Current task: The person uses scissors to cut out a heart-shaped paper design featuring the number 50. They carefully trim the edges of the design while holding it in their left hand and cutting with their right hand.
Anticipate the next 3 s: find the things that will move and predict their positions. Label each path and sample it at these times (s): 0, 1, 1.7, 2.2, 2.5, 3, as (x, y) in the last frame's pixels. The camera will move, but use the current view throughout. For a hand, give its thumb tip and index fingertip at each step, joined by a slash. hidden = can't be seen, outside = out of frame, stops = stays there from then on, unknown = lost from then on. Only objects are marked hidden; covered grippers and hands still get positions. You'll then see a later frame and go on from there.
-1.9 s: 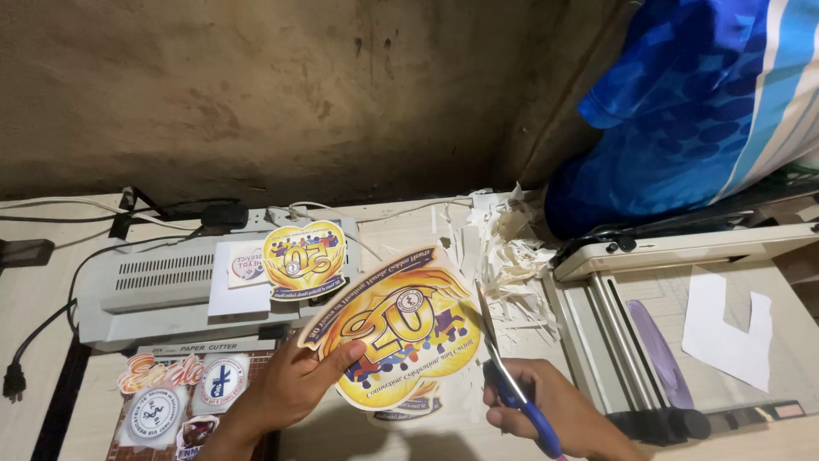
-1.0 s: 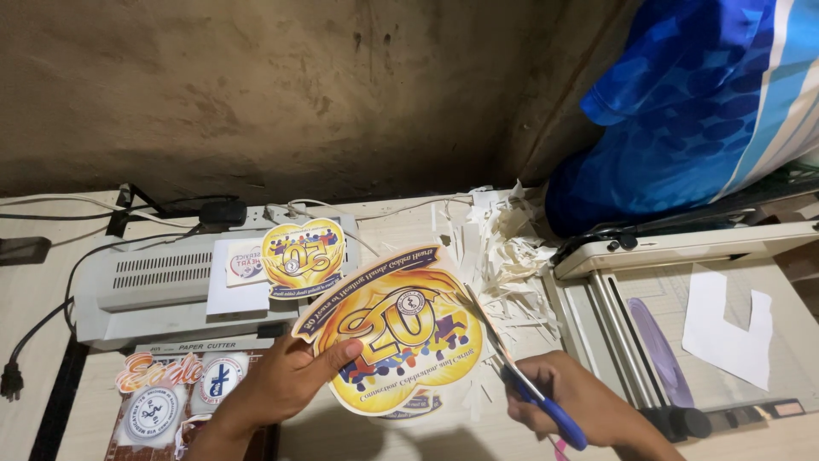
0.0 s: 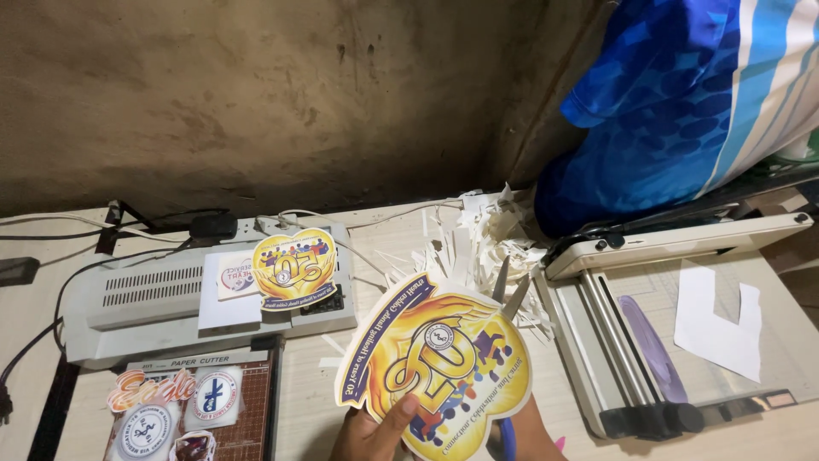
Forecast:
blue-handled scissors: (504, 346) (505, 379) (490, 384) (492, 386) (493, 383) (504, 381)
yellow heart-shaped 50 paper design: (438, 369) (373, 349) (378, 352) (392, 368) (388, 367) (378, 376)
left hand: (411, 395)/(412, 354) (336, 356)/(355, 338) (338, 360)/(352, 353) (346, 373)/(346, 384) (346, 369)/(346, 380) (335, 363)/(356, 365)
right hand: (490, 326)/(475, 321) (510, 429)/(513, 422) (480, 427)/(496, 431) (478, 432)/(472, 412) (486, 425)/(488, 417) (512, 431)/(534, 427)

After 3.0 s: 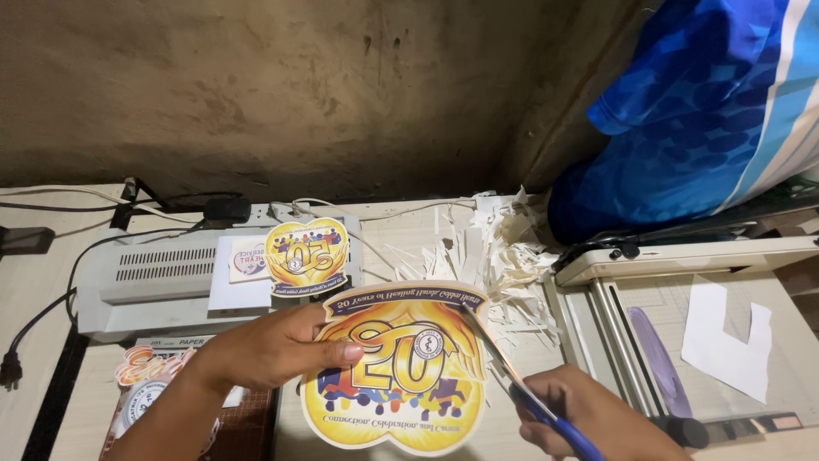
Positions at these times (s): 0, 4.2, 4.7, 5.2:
yellow heart-shaped 50 paper design: (397, 366) (458, 403) (480, 397) (430, 403)
left hand: (357, 350)/(374, 354) (415, 345)/(420, 347) (422, 353)/(428, 351) (400, 337)/(404, 344)

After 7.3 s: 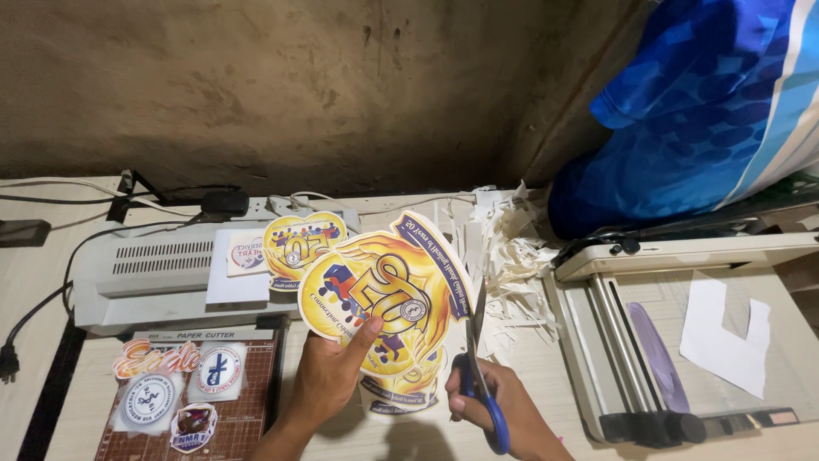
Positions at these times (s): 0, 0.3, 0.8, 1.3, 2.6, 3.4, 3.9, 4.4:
blue-handled scissors: (475, 366) (476, 367) (482, 369) (481, 371) (486, 378) (495, 385) (493, 394) (493, 394)
yellow heart-shaped 50 paper design: (384, 295) (385, 294) (378, 290) (379, 288) (387, 306) (396, 322) (400, 344) (396, 348)
left hand: (377, 324)/(382, 301) (378, 326)/(377, 297) (368, 321)/(371, 293) (359, 302)/(365, 279) (366, 319)/(376, 293) (375, 332)/(385, 314) (378, 352)/(393, 333) (371, 353)/(386, 337)
right hand: (451, 403)/(453, 392) (450, 398)/(455, 398) (461, 398)/(470, 404) (463, 402)/(473, 410) (463, 415)/(478, 421) (472, 415)/(485, 422) (468, 424)/(476, 423) (471, 420)/(486, 431)

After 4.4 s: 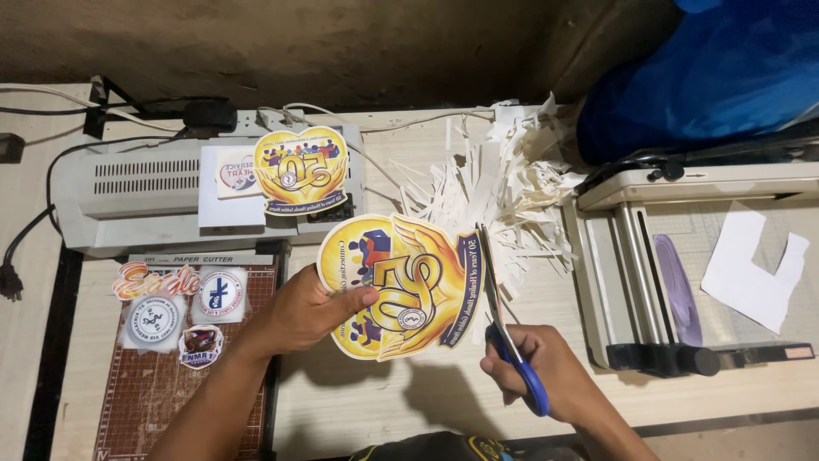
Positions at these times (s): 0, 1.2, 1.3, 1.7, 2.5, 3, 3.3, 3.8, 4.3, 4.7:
blue-handled scissors: (505, 336) (496, 283) (483, 283) (471, 301) (471, 304) (471, 303) (470, 304) (471, 300) (486, 280) (483, 268)
yellow heart-shaped 50 paper design: (401, 287) (413, 289) (400, 287) (292, 178) stops
yellow heart-shaped 50 paper design: (404, 288) (404, 288) (404, 288) (404, 288) (404, 288) (404, 288) (404, 288) (401, 286) (404, 242) (405, 279)
left hand: (372, 295)/(389, 276) (383, 310)/(382, 299) (366, 298)/(367, 292) (256, 177)/(247, 168) (378, 282)/(370, 259) (400, 277)/(377, 247) (401, 277)/(383, 254) (383, 264)/(388, 256) (357, 263)/(354, 256) (367, 298)/(385, 279)
right hand: (481, 361)/(496, 372) (459, 296)/(461, 297) (453, 298)/(453, 300) (454, 317)/(456, 318) (455, 316)/(460, 323) (455, 317)/(460, 324) (454, 317)/(460, 324) (454, 316)/(460, 321) (459, 291)/(456, 287) (457, 293)/(464, 294)

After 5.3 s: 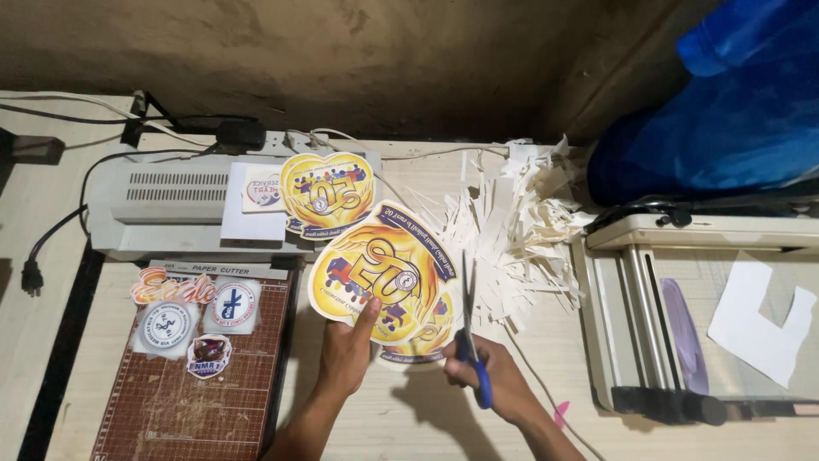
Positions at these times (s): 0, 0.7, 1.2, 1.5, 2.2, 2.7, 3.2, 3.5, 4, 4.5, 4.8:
blue-handled scissors: (470, 338) (471, 338) (471, 340) (473, 340) (475, 344) (479, 342) (483, 342) (484, 340) (488, 338) (494, 336) (496, 337)
yellow heart-shaped 50 paper design: (380, 273) (389, 279) (387, 276) (383, 272) (382, 271) (396, 288) (394, 288) (405, 301) (409, 303) (412, 318) (414, 321)
left hand: (376, 301)/(378, 283) (383, 305)/(386, 291) (377, 303)/(378, 288) (372, 296)/(374, 280) (365, 291)/(369, 276) (378, 302)/(385, 286) (376, 298)/(382, 288) (385, 310)/(392, 308) (388, 312)/(393, 309) (389, 322)/(392, 314) (392, 324)/(396, 317)
right hand: (446, 362)/(448, 355) (447, 362)/(450, 360) (453, 363)/(459, 369) (458, 365)/(466, 373) (459, 368)/(468, 380) (460, 370)/(468, 374) (466, 366)/(481, 380) (465, 367)/(475, 375) (473, 362)/(483, 373) (479, 369)/(487, 374) (480, 365)/(483, 368)

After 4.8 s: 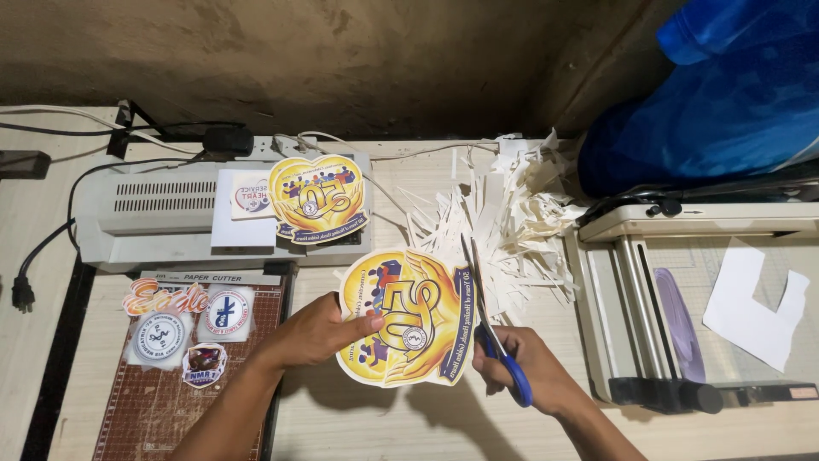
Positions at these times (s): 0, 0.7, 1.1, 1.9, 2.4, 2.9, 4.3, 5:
blue-handled scissors: (489, 330) (510, 338) (521, 310) (484, 311) (455, 350) (463, 346) (467, 350) (488, 361)
yellow heart-shaped 50 paper design: (406, 318) (393, 317) (399, 324) (412, 244) (396, 230) (402, 228) (386, 265) (441, 227)
left hand: (382, 322)/(387, 314) (368, 318)/(369, 315) (378, 321)/(355, 325) (430, 301)/(428, 284) (416, 287)/(420, 266) (419, 287)/(424, 267) (437, 313)/(437, 291) (416, 292)/(428, 273)
right hand: (473, 359)/(476, 362) (507, 374)/(519, 377) (501, 346)/(499, 341) (457, 336)/(456, 335) (434, 380)/(440, 375) (444, 378)/(452, 378) (447, 378)/(450, 379) (484, 404)/(494, 401)

